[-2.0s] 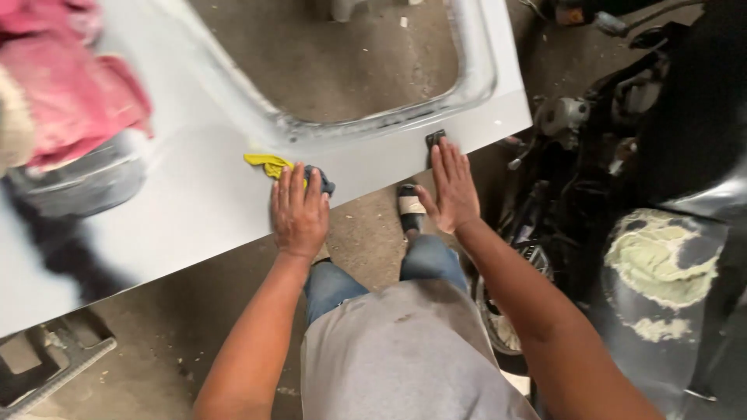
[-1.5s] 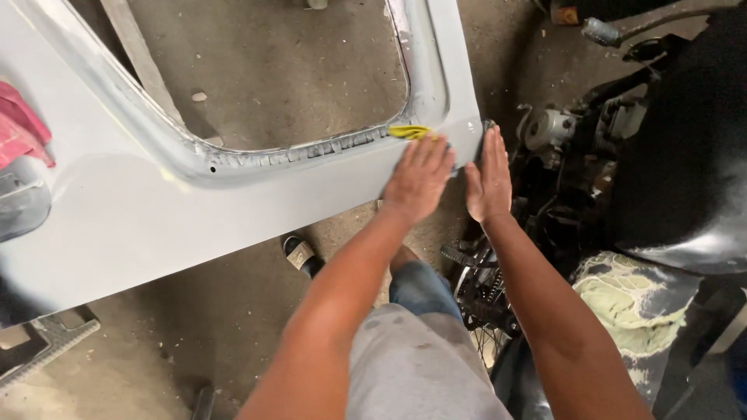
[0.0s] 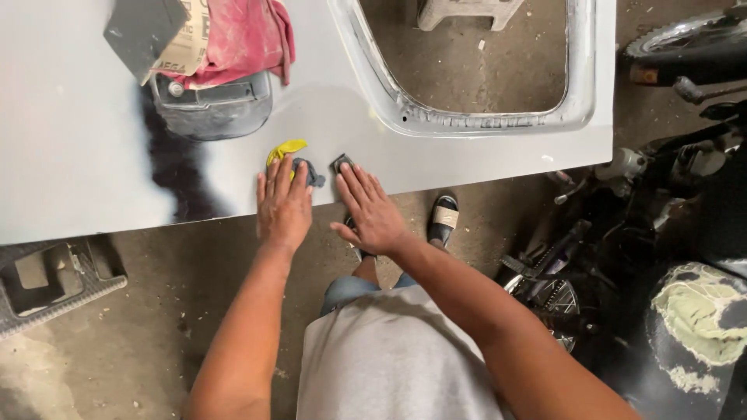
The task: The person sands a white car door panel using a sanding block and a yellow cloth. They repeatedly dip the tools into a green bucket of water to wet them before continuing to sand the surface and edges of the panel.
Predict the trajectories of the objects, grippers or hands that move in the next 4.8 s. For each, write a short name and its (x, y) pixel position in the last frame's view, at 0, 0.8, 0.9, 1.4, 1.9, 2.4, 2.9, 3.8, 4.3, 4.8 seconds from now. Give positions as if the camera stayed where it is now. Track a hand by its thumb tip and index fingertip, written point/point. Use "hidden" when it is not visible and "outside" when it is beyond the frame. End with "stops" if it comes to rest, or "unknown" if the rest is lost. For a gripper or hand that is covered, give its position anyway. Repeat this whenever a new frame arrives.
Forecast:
small dark sanding block: (343, 167) (390, 166) (481, 155) (392, 161) (473, 144) (618, 134) (617, 135) (415, 148) (469, 165) (389, 184)
yellow and dark grey cloth: (293, 163) (262, 166) (263, 166) (265, 164) (361, 144) (533, 130) (554, 133) (219, 177) stops
left hand: (308, 188)/(299, 161) (283, 191)/(274, 164) (282, 191)/(273, 165) (286, 188)/(274, 163) (388, 165)/(378, 140) (549, 157)/(559, 134) (549, 161)/(564, 143) (242, 195)/(224, 172) stops
right hand: (346, 212)/(365, 162) (381, 214)/(393, 172) (438, 188)/(471, 155) (385, 204)/(405, 160) (456, 188)/(483, 144) (590, 164)/(611, 138) (599, 164)/(613, 135) (386, 189)/(419, 149) (428, 201)/(457, 164) (380, 224)/(398, 184)

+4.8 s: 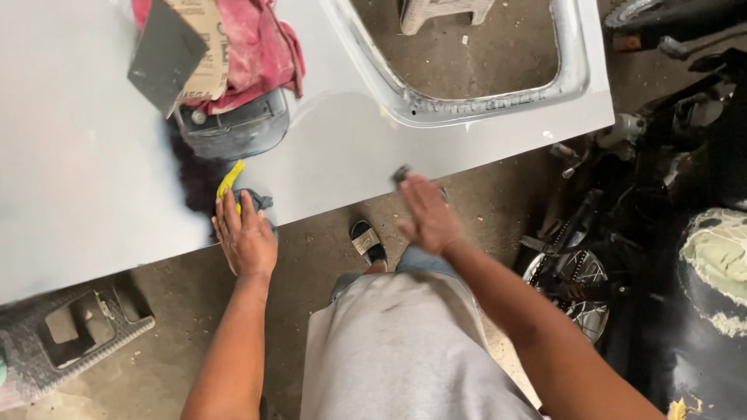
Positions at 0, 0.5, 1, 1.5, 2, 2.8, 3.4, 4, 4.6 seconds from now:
small dark sanding block: (403, 177) (431, 167) (580, 99) (619, 99) (534, 114) (234, 207) (51, 249) (0, 237) outside
yellow and dark grey cloth: (240, 192) (314, 167) (393, 133) (466, 122) (393, 146) (187, 229) (26, 256) outside outside
left hand: (261, 212)/(245, 192) (341, 186)/(328, 163) (420, 153)/(406, 130) (486, 142)/(481, 119) (408, 168)/(404, 146) (203, 252)/(194, 224) (50, 268)/(32, 251) outside outside
right hand: (400, 217)/(411, 176) (432, 207)/(447, 166) (542, 129)/(576, 102) (597, 112)/(618, 95) (523, 142)/(534, 113) (256, 250)/(236, 211) (102, 284)/(51, 256) (26, 261)/(6, 225) (3, 297)/outside

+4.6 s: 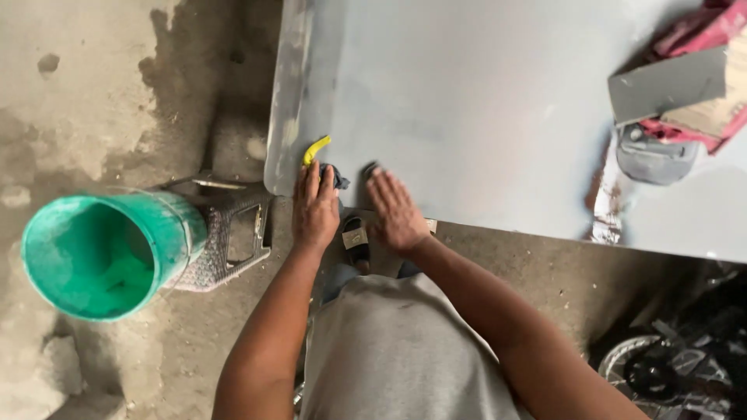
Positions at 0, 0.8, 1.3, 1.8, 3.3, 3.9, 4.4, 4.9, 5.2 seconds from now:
small dark sanding block: (372, 174) (429, 177) (401, 163) (497, 92) (463, 104) (400, 90) outside (548, 69) (419, 74)
yellow and dark grey cloth: (323, 166) (345, 164) (350, 161) (375, 125) (364, 127) (330, 121) (349, 116) (348, 126) (345, 127)
left hand: (337, 192)/(329, 166) (362, 194)/(365, 170) (381, 185)/(384, 159) (415, 125)/(412, 99) (411, 114)/(403, 87) (372, 100)/(356, 76) (372, 94)/(360, 66) (359, 108)/(351, 80) (355, 117)/(348, 86)
right hand: (375, 212)/(390, 170) (417, 216)/(430, 181) (392, 205)/(407, 167) (466, 135)/(495, 99) (474, 140)/(470, 105) (416, 130)/(404, 94) (384, 44)/(396, 0) (507, 102)/(542, 72) (403, 117)/(420, 80)

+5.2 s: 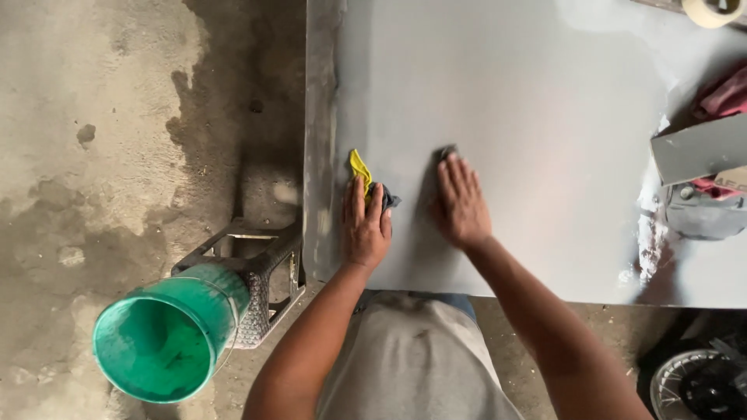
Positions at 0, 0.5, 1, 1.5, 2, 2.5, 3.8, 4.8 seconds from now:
small dark sanding block: (447, 156) (564, 192) (465, 249) (473, 239) (599, 265) (516, 248) (463, 246) (422, 245)
yellow and dark grey cloth: (371, 184) (401, 175) (357, 218) (367, 221) (386, 212) (422, 217) stops
left hand: (388, 211)/(379, 184) (416, 213)/(414, 185) (390, 262)/(384, 235) (413, 275)/(401, 256) (436, 264)/(421, 243) (435, 291)/(414, 259) (370, 279)/(364, 235) (360, 297)/(360, 258)
right hand: (434, 198)/(449, 161) (518, 217)/(556, 193) (478, 286)/(470, 253) (459, 283)/(478, 244) (564, 295)/(593, 262) (484, 287)/(510, 249) (431, 277)/(454, 244) (398, 283)/(409, 244)

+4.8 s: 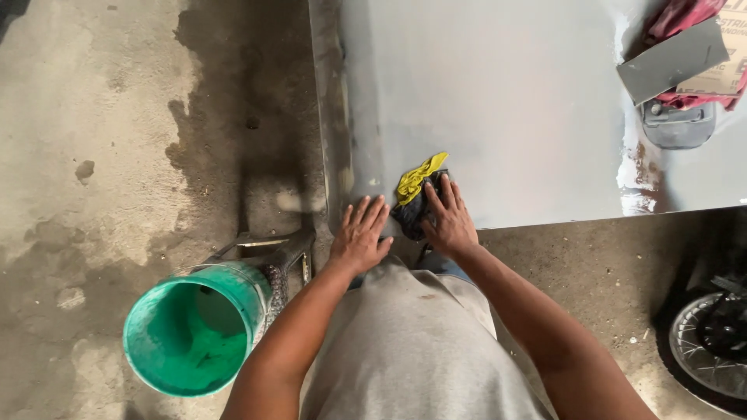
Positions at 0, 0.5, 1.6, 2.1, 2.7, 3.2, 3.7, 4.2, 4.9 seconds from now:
small dark sanding block: (441, 181) (439, 180) (440, 182) (439, 181) (442, 180) (429, 197) (428, 214) (323, 269) hidden
yellow and dark grey cloth: (418, 196) (418, 196) (418, 196) (418, 196) (418, 196) (402, 176) (374, 235) (267, 311) (234, 302)
left hand: (391, 240)/(386, 204) (387, 269)/(386, 235) (384, 259)/(385, 222) (385, 257)/(384, 222) (394, 259)/(385, 225) (410, 232)/(409, 209) (366, 290)/(351, 272) (233, 386)/(205, 376) (174, 390)/(160, 366)
right hand: (424, 222)/(429, 182) (426, 220)/(429, 183) (427, 219)/(429, 185) (427, 218)/(429, 184) (428, 217)/(428, 184) (429, 235)/(421, 203) (438, 236)/(426, 219) (336, 272)/(323, 262) (178, 378)/(162, 361)

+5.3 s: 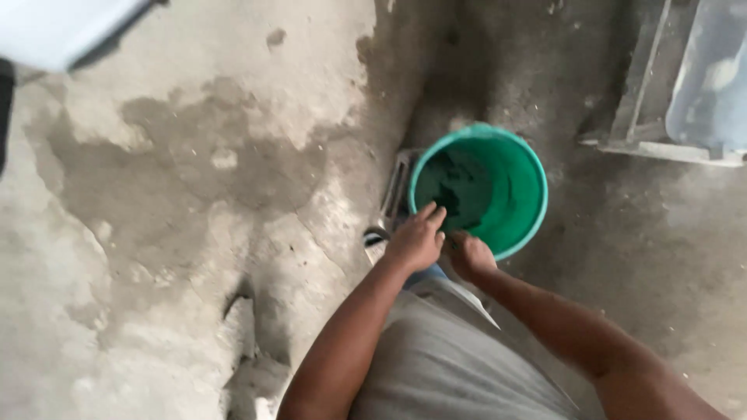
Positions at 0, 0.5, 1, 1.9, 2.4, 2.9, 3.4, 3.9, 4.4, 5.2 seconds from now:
small dark sanding block: hidden hidden hidden hidden hidden hidden hidden (488, 177) (454, 206) (488, 175)
yellow and dark grey cloth: (446, 201) (446, 201) (446, 201) (446, 201) (446, 201) (446, 201) (415, 188) (488, 183) (489, 195) hidden
left hand: (441, 229)/(441, 203) (435, 205)/(449, 187) (419, 179)/(437, 171) (458, 165)/(468, 171) (464, 138)/(462, 149) (467, 153)/(472, 152) (472, 159)/(479, 162) (490, 188)/(478, 193) (492, 186)/(502, 188) (489, 174)/(500, 175)
right hand: (443, 238)/(445, 234) (415, 222)/(417, 215) (409, 200)/(415, 186) (416, 173)/(427, 176) (444, 152)/(448, 165) (438, 189)/(449, 203) (415, 180)/(424, 185) (482, 170)/(512, 196) (459, 206)/(464, 222) (417, 177)/(416, 183)

